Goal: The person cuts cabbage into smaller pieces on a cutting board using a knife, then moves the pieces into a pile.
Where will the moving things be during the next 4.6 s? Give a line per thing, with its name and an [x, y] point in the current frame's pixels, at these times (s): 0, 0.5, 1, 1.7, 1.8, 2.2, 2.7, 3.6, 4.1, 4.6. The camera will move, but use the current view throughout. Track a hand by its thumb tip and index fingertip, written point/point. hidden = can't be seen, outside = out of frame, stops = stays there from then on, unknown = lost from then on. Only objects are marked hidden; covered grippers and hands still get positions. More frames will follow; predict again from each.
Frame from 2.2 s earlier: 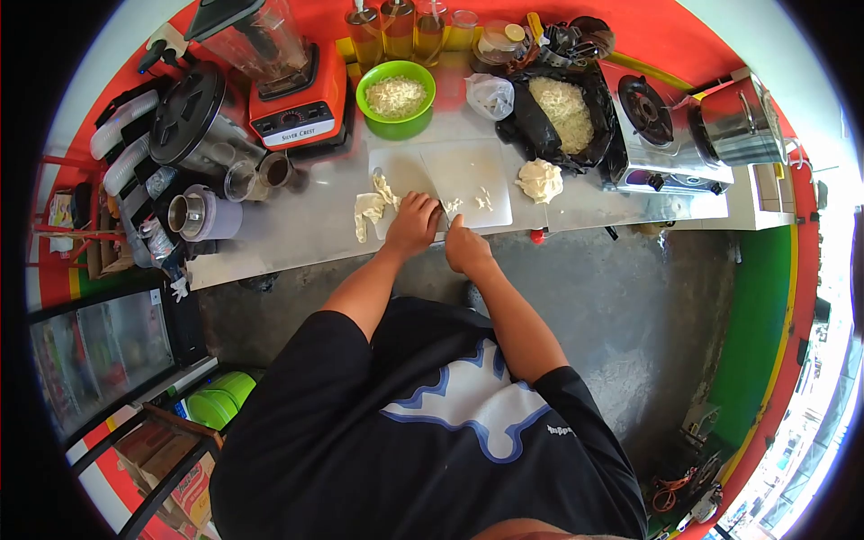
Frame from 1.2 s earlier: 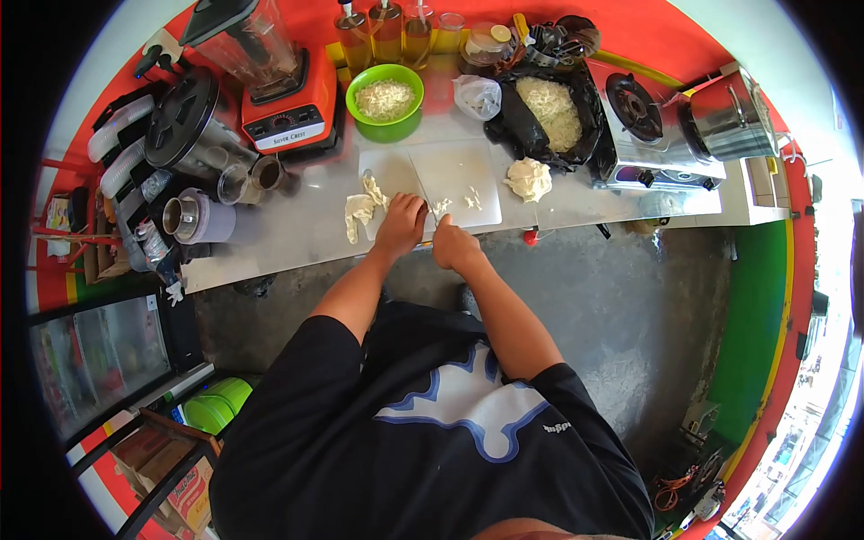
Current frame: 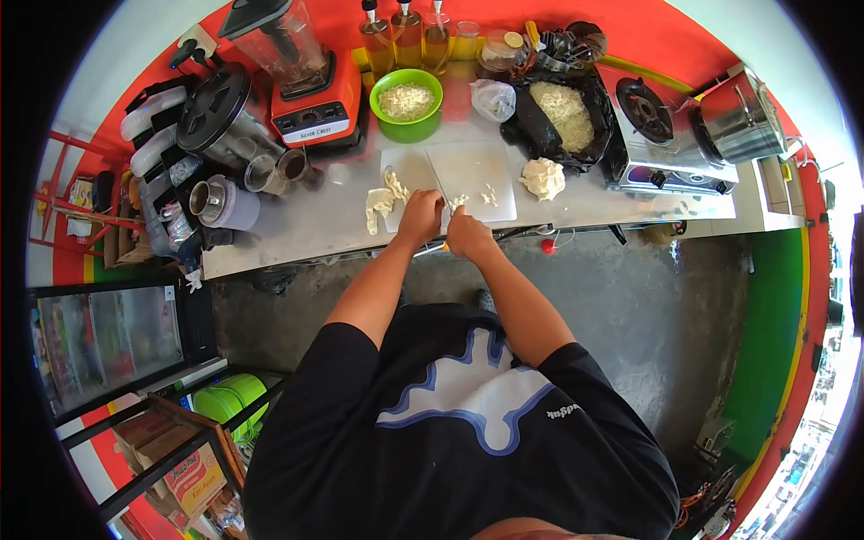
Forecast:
kitchen knife: [441, 190] [441, 192] [442, 190] [442, 194] [441, 190] [441, 191] [440, 191] [477, 198] [481, 200] [457, 189]
cabbage strip: hidden hidden hidden hidden hidden hidden hidden [400, 196] [440, 200] [443, 201]
left hand: [440, 201]/[440, 203] [440, 201]/[441, 203] [440, 204]/[441, 206] [438, 204]/[440, 205] [438, 205]/[441, 205] [438, 206]/[439, 207] [438, 205]/[439, 207] [404, 196]/[401, 186] [443, 204]/[441, 192] [438, 206]/[445, 199]
right hand: [457, 231]/[464, 217] [454, 231]/[461, 221] [453, 229]/[461, 219] [454, 233]/[462, 223] [454, 231]/[463, 221] [453, 232]/[461, 222] [453, 230]/[461, 222] [488, 232]/[496, 222] [495, 229]/[502, 222] [470, 216]/[480, 212]

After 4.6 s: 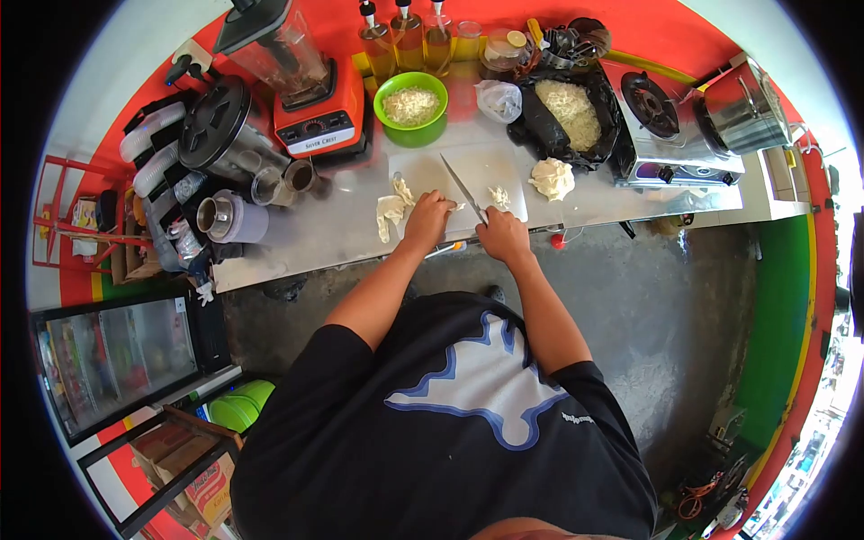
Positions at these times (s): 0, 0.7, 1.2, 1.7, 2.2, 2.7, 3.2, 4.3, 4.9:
kitchen knife: [467, 194] [461, 198] [459, 198] [459, 199] [457, 195] [456, 199] stops
right hand: [482, 221]/[491, 216] [482, 232]/[485, 222] [477, 232]/[483, 220] [470, 230]/[482, 219] [478, 232]/[481, 223] [475, 231]/[479, 221] [477, 239]/[479, 225] stops

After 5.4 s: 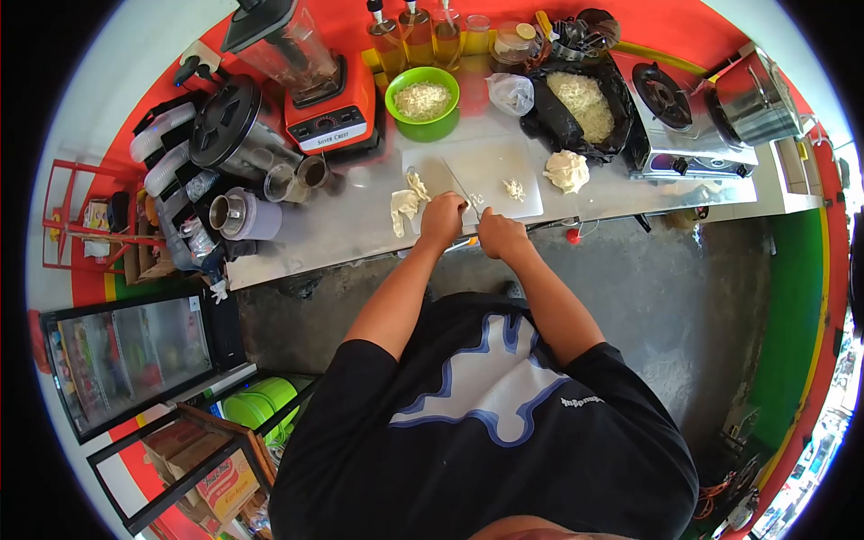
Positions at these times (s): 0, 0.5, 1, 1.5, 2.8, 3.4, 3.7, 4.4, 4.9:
kitchen knife: [467, 197] [483, 190] [501, 188] [481, 193] [473, 192] stops
right hand: [489, 231]/[492, 220] [497, 229]/[506, 221] [506, 226]/[518, 219] [497, 223]/[508, 218] [496, 228]/[500, 221] stops

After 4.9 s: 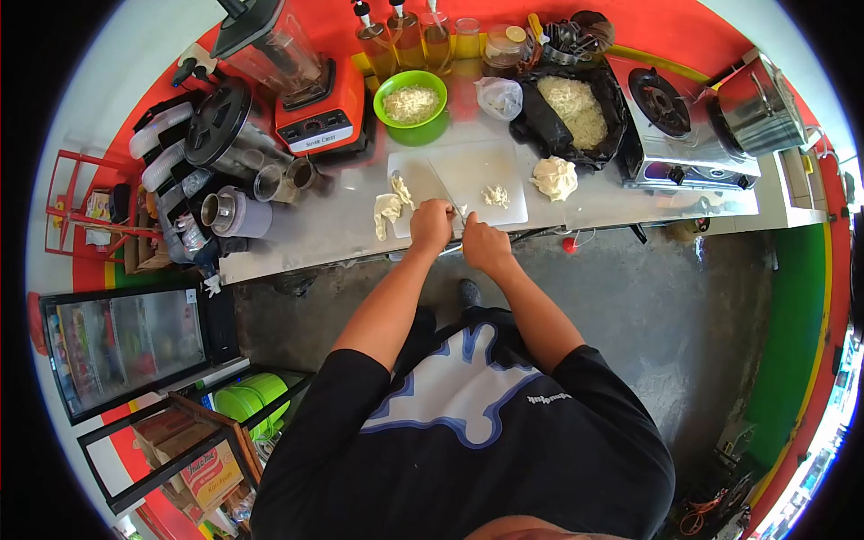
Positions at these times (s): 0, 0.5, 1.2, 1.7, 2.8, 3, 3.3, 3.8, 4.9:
kitchen knife: [451, 198] [450, 198] [469, 192] [458, 202] stops

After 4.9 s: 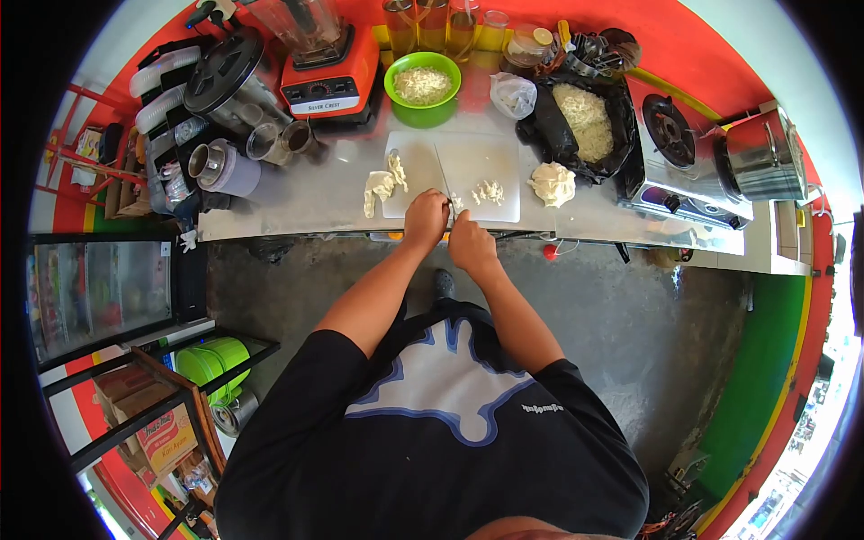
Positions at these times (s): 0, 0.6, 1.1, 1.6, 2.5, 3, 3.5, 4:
kitchen knife: [447, 188] [446, 187] [446, 184] [441, 204] [485, 205] [500, 209] [464, 183] [461, 185]
cabbage strip: hidden hidden hidden [399, 177] [396, 173] [450, 187] stops
left hand: [445, 203]/[446, 204] [443, 202]/[443, 203] [444, 201]/[443, 202] [413, 204]/[415, 201] [410, 165]/[410, 161] [450, 192]/[451, 180] [426, 198]/[436, 174] [424, 203]/[442, 183]
right hand: [458, 228]/[465, 223] [455, 228]/[463, 222] [457, 219]/[464, 213] [461, 241]/[472, 232] [503, 245]/[512, 235] [514, 246]/[523, 237] [472, 220]/[486, 217] [478, 228]/[484, 221]

